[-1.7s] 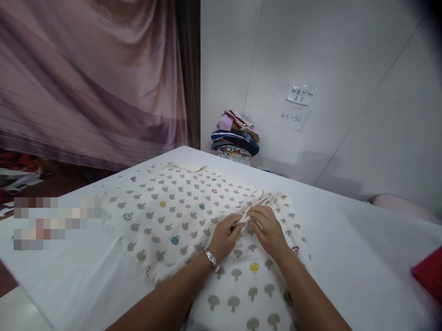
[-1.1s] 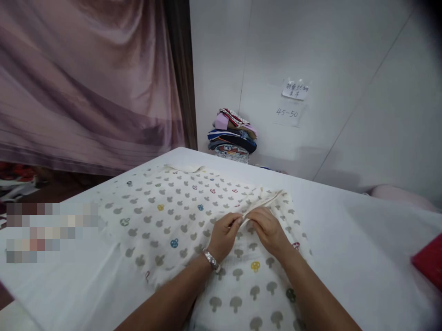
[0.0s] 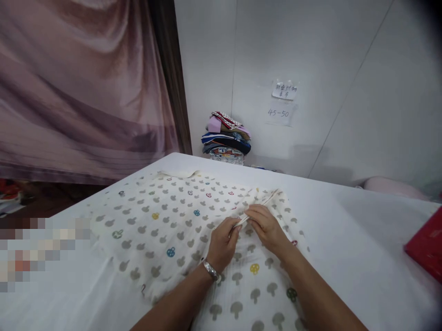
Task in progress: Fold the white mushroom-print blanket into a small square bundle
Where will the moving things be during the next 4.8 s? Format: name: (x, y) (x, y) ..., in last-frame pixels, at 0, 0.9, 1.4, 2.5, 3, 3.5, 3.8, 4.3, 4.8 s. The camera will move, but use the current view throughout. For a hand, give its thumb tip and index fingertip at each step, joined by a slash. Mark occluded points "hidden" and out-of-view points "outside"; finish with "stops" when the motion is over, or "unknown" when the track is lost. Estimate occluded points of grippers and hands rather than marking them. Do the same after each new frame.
white mushroom-print blanket: (202, 234) (203, 236) (196, 239) (220, 264) (240, 252) (240, 248) (242, 248) (242, 248) (238, 258)
left hand: (239, 227)/(243, 224) (238, 226)/(241, 227) (249, 237)/(253, 239) (255, 218)/(259, 212) (273, 192)/(275, 186) (270, 196)/(273, 195) (272, 199)/(274, 199) (271, 189)/(272, 190) (264, 184)/(265, 181)
right hand: (252, 219)/(243, 213) (249, 221)/(241, 217) (255, 225)/(252, 235) outside outside unknown

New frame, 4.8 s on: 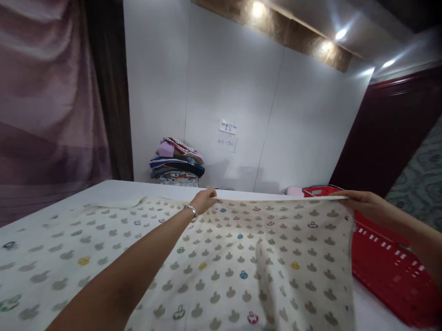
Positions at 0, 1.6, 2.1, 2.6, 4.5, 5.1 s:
white mushroom-print blanket: (197, 265) hidden (211, 277) (216, 265) (199, 267) (180, 272)

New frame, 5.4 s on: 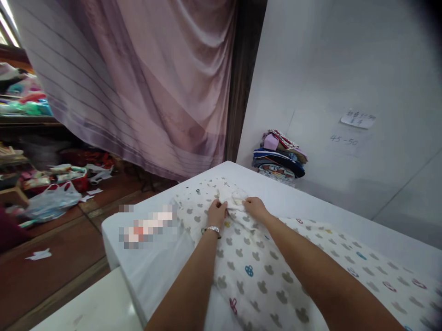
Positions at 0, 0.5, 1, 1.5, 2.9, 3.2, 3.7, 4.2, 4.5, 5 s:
white mushroom-print blanket: (287, 276) (286, 273) (290, 271) (288, 269) (276, 250) (283, 259) (303, 283) (291, 283) (291, 279) (282, 266)
left hand: (226, 201)/(225, 203) (222, 185)/(224, 187) (240, 194)/(229, 185) (237, 195)/(230, 188) (200, 204)/(202, 191) (196, 213)/(200, 206) (200, 255)/(201, 239) (145, 216)/(153, 210) (138, 225)/(145, 222) (143, 225)/(141, 231)
right hand: (243, 202)/(244, 208) (253, 182)/(251, 187) (247, 193)/(243, 191) (246, 203)/(239, 199) (267, 168)/(263, 167) (285, 150)/(280, 150) (305, 164)/(301, 162) (311, 162)/(307, 160) (295, 148)/(289, 150) (272, 155)/(268, 154)

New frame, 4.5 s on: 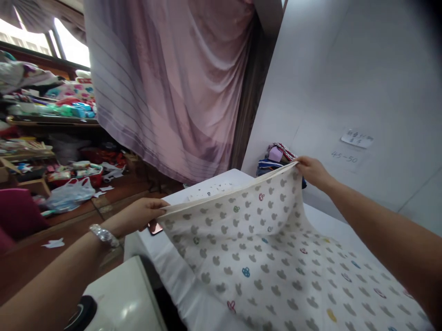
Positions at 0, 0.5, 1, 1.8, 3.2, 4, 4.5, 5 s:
white mushroom-print blanket: (290, 267) (283, 258) (260, 248) (250, 244) (336, 307) outside (338, 309) (313, 274)
left hand: (170, 213)/(172, 213) (173, 214)/(170, 219) (177, 211)/(172, 219) (180, 211)/(175, 209) (194, 248)/(190, 249) (218, 288)/(221, 294) (264, 244)/(263, 233) (281, 215)/(279, 209)
right hand: (298, 163)/(292, 164) (278, 167)/(274, 166) unknown

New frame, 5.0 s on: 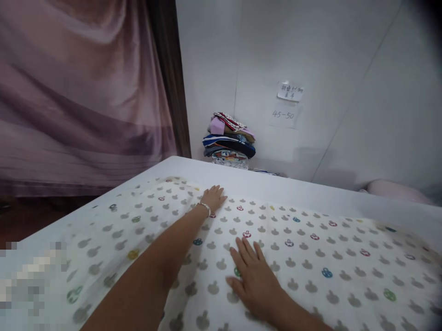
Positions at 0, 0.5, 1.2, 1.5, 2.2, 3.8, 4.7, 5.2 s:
left hand: (225, 198)/(224, 191) (224, 195)/(226, 194) (225, 197)/(226, 199) (227, 198)/(226, 199) (226, 190)/(226, 191) (225, 193)/(229, 194) (234, 191)/(231, 193) (233, 186)/(232, 188)

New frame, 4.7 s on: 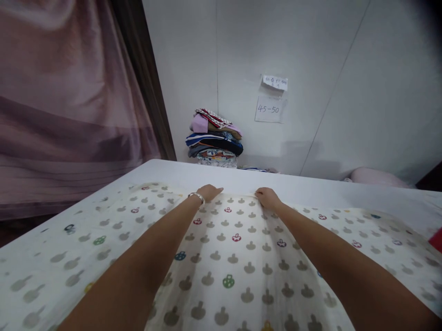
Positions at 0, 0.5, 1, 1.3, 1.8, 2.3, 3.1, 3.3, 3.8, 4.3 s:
left hand: (221, 193)/(219, 196) (220, 189)/(220, 190) (227, 194)/(221, 197) (224, 193)/(222, 192) (242, 207)/(243, 201) (242, 207)/(241, 198) (241, 204)/(239, 195) stops
right hand: (257, 194)/(255, 197) (256, 194)/(255, 197) (254, 198)/(254, 202) (256, 195)/(254, 197) (268, 202)/(266, 198) (273, 199)/(273, 201) (307, 206)/(311, 202) (309, 208)/(314, 203) (322, 209)/(318, 204) (327, 204)/(328, 203)

